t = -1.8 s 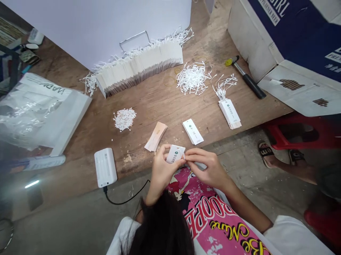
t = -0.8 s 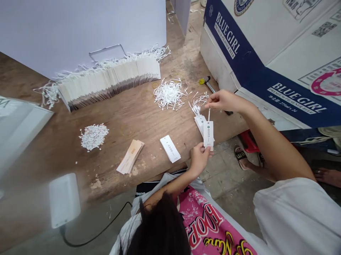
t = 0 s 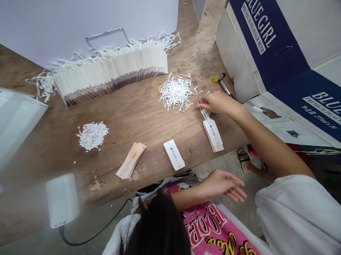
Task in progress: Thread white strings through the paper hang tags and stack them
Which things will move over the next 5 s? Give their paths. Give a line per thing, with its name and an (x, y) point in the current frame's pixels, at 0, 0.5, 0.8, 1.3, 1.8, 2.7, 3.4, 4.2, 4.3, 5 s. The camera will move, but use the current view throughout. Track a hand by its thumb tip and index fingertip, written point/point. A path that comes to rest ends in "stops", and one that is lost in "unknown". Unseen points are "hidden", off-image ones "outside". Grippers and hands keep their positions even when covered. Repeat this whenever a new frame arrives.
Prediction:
white hang tag with green logo: (174, 154) (174, 154) (174, 154) (174, 154) (179, 167) (152, 185) (136, 191) (145, 183) (148, 183) (153, 187)
peach paper tag: (132, 160) (132, 160) (134, 158) (131, 161) (147, 182) hidden hidden hidden hidden hidden
white string: hidden hidden hidden (200, 133) (192, 179) (163, 212) (168, 214) (166, 194) (168, 196) (168, 196)
left hand: (241, 181)/(245, 186) (137, 160)/(138, 155) (128, 160)/(128, 157) (124, 163)/(126, 159) (145, 179)/(144, 170) (160, 211)/(165, 201) (149, 212)/(152, 210) (156, 199)/(158, 199) (159, 200)/(161, 200) (159, 198)/(154, 183)
right hand: (198, 106)/(204, 107) (184, 99)/(182, 102) (181, 98)/(181, 100) (203, 139)/(198, 132) (187, 185)/(176, 183) (165, 215)/(168, 213) (182, 212)/(182, 220) (167, 201)/(163, 197) (169, 199)/(166, 194) (181, 190)/(180, 191)

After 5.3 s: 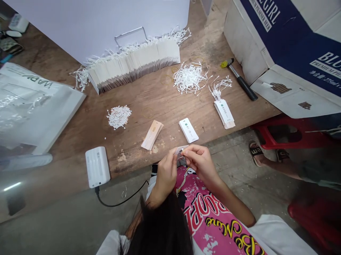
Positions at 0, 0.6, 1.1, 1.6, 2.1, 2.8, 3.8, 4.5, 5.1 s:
white hang tag with green logo: (180, 152) (183, 159) (186, 162) (187, 153) (178, 153) (178, 157) (176, 164) (169, 159) (175, 157)
peach paper tag: hidden hidden hidden hidden hidden (179, 173) (177, 184) (173, 175) (179, 174)
white string: (182, 152) (188, 155) (188, 161) (198, 151) (187, 146) (184, 149) hidden hidden hidden
left hand: (176, 155)/(181, 149) (181, 160)/(189, 152) (183, 163)/(193, 158) (178, 155)/(186, 148) (183, 153)/(182, 148) (189, 165)/(182, 152) (186, 167)/(177, 152) (179, 162)/(171, 152) (186, 161)/(179, 152)
right hand: (183, 150)/(183, 154) (188, 153)/(190, 161) (189, 159)/(189, 153) (208, 153)/(207, 153) (186, 156)/(186, 153) (187, 160)/(187, 158) (190, 169)/(184, 164) unknown

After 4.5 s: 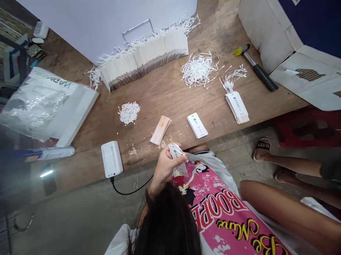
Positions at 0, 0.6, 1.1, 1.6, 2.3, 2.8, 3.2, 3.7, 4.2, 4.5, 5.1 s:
white hang tag with green logo: (177, 154) (183, 151) (212, 141) (240, 134) (241, 105) (238, 106) stops
peach paper tag: (182, 169) (188, 168) (215, 159) hidden hidden hidden hidden hidden hidden hidden hidden
white string: hidden hidden (221, 135) (262, 120) (233, 82) (230, 82) hidden hidden hidden hidden hidden
white hang tag with green logo: (197, 125) (197, 125) (197, 125) (197, 125) (197, 125) (197, 125) (197, 125) (197, 125) (197, 125) (198, 126) (181, 133)
peach paper tag: (161, 130) (161, 130) (161, 130) (161, 130) (161, 130) (161, 130) (161, 130) (161, 130) (161, 129) (161, 130) (176, 141)
white string: hidden hidden hidden hidden hidden hidden hidden (230, 31) (219, 101) (214, 130) (200, 136)
left hand: (188, 157)/(179, 146) (195, 155)/(187, 146) (229, 142)/(220, 134) (242, 135)/(242, 135) (254, 109)/(252, 119) (263, 136)/(266, 143) (188, 122)/(189, 125) (157, 129)/(157, 128) (156, 131)/(156, 128) (155, 132)/(154, 130) (173, 137)/(169, 133)

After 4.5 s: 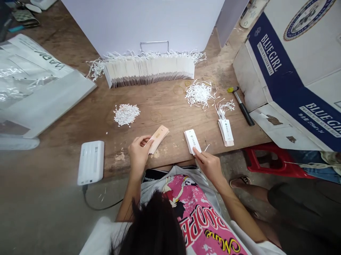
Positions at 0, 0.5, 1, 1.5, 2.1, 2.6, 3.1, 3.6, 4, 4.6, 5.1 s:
white hang tag with green logo: (193, 142) (181, 147) (177, 148) (199, 161) (193, 172) (194, 174) (187, 163) (186, 157) (185, 155) (190, 157) (194, 161)
peach paper tag: (158, 139) (174, 154) (181, 157) (191, 183) hidden hidden hidden hidden hidden hidden hidden
white string: (207, 148) (200, 153) (195, 166) (212, 164) (211, 192) hidden hidden hidden (195, 155) hidden hidden
left hand: (152, 140)/(151, 138) (174, 149)/(169, 144) (177, 149)/(176, 137) (202, 167)/(204, 178) (196, 172)/(203, 171) (197, 175)/(205, 176) (190, 168)/(198, 165) (188, 164)/(195, 160) (185, 160)/(183, 146) (188, 163)/(195, 157) (186, 166)/(197, 161)
right hand: (195, 155)/(193, 148) (189, 164)/(185, 157) (216, 155)/(210, 156) (238, 140)/(229, 144) (226, 246)/(219, 222) (249, 153)/(237, 165) unknown

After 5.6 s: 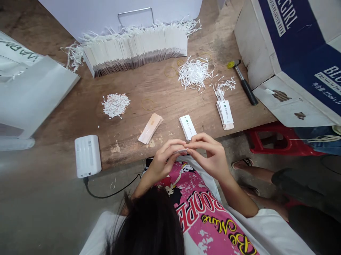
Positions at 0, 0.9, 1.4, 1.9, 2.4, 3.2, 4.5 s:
white hang tag with green logo: (182, 150) (178, 148) (180, 152) (182, 150) (181, 158) (187, 164) (206, 156)
white string: hidden (192, 142) (201, 147) (205, 151) (206, 157) (190, 174) (202, 162)
left hand: (180, 154)/(187, 151) (181, 151)/(186, 146) (182, 154)/(183, 149) (181, 154)/(184, 152) (178, 158)/(181, 159) (187, 175)/(190, 177) (203, 164)/(202, 164)
right hand: (188, 149)/(184, 147) (199, 157)/(196, 152) (220, 154)/(215, 150) (229, 157)/(226, 151) (234, 159)/(231, 155) (194, 172)/(203, 159) (211, 164)/(205, 140)

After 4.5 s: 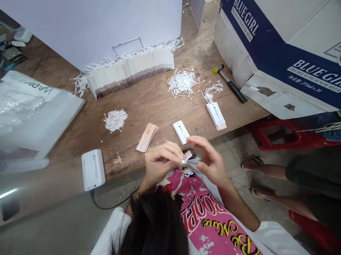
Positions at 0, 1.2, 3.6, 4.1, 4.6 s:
white hang tag with green logo: (186, 156) (219, 113) hidden hidden hidden
white string: (184, 162) (213, 93) hidden hidden hidden
blue and white bottle: (29, 165) (29, 165) (29, 165) (12, 164) (100, 141)
blue bottle cap: hidden hidden outside outside (91, 136)
left hand: (185, 164)/(182, 164) (212, 86)/(214, 87) (30, 184)/outside (16, 161)/outside (91, 152)/(66, 139)
right hand: (194, 163)/(190, 142) (225, 116)/(224, 114) unknown

